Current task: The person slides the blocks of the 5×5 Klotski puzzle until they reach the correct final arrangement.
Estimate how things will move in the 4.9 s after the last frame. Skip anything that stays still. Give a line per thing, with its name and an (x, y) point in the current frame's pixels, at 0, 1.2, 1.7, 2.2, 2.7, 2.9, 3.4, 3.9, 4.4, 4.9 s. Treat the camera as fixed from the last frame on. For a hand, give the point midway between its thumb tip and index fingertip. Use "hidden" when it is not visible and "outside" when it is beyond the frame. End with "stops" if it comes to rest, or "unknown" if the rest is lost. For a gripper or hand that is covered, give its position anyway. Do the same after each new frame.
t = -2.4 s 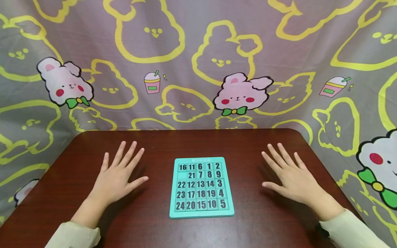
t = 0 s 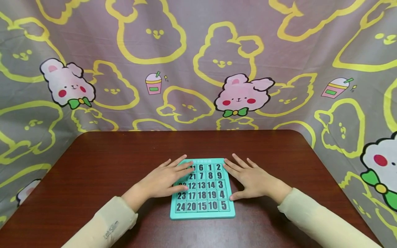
number tile 21: (192, 176) (191, 176) (187, 176) (183, 176) hidden hidden hidden hidden hidden hidden
number tile 7: (201, 176) (201, 176) (201, 176) (201, 176) (201, 176) (201, 176) (200, 176) (193, 176) (192, 176) hidden

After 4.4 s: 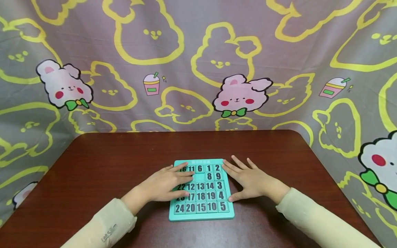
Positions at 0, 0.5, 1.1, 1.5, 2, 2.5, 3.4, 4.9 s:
number tile 8: (210, 177) (210, 177) (206, 177) (204, 177) (200, 177) stops
number tile 9: (218, 176) (218, 176) (218, 176) (218, 176) (218, 176) (218, 176) (218, 176) (209, 177)
left hand: (191, 187) (203, 185) unknown

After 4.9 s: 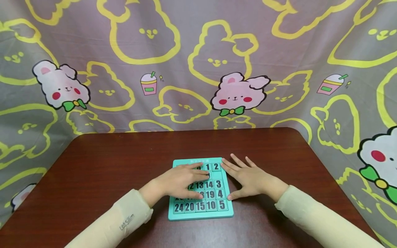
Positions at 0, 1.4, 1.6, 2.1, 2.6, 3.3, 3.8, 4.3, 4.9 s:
number tile 3: (218, 184) (218, 181) (217, 178) stops
number tile 4: (220, 194) (220, 194) (220, 194) (220, 194) (220, 194) (220, 193) (219, 186) stops
left hand: (207, 188) (216, 192) (216, 189) (216, 187) (217, 198) (220, 206) (219, 200) (217, 195) (219, 204)

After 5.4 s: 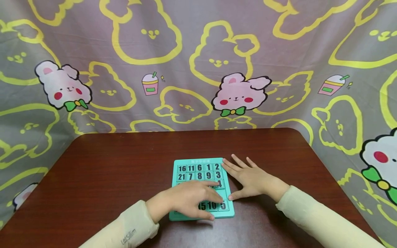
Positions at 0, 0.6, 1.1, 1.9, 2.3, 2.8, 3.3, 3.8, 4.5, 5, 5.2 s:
number tile 5: (223, 205) (222, 201) (221, 195) stops
number tile 10: (212, 205) (212, 205) (212, 205) (212, 205) (212, 205) (213, 205) (217, 205) (222, 204) stops
left hand: (219, 212) (220, 211) (219, 203) (205, 202) (203, 213) (208, 216) (212, 216) (217, 215) (209, 210) (195, 213) (194, 215)

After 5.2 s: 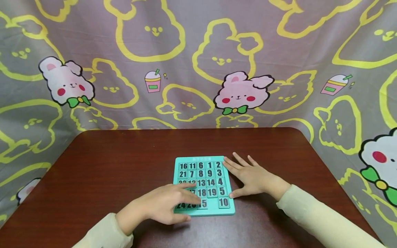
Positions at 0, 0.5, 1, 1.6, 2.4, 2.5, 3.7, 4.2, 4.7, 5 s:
number tile 15: (202, 204) (204, 204) (209, 203) (214, 203) stops
number tile 20: (192, 205) (192, 205) (192, 205) (192, 205) (192, 204) (192, 204) (202, 204) stops
left hand: (195, 212) (197, 213) (203, 213) (208, 213) (188, 212) (188, 212) (198, 213) (199, 213) (189, 210) (182, 209)

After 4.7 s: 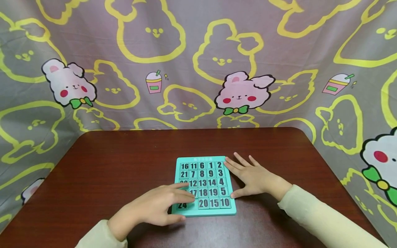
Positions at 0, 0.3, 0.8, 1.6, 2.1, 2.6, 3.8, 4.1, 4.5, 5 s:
number tile 24: (182, 205) (182, 205) (182, 204) (187, 204) (193, 204) stops
left hand: (190, 210) (183, 209) (181, 212) (187, 213) (192, 214) (192, 213) (180, 204) (180, 205) (180, 208) (179, 211)

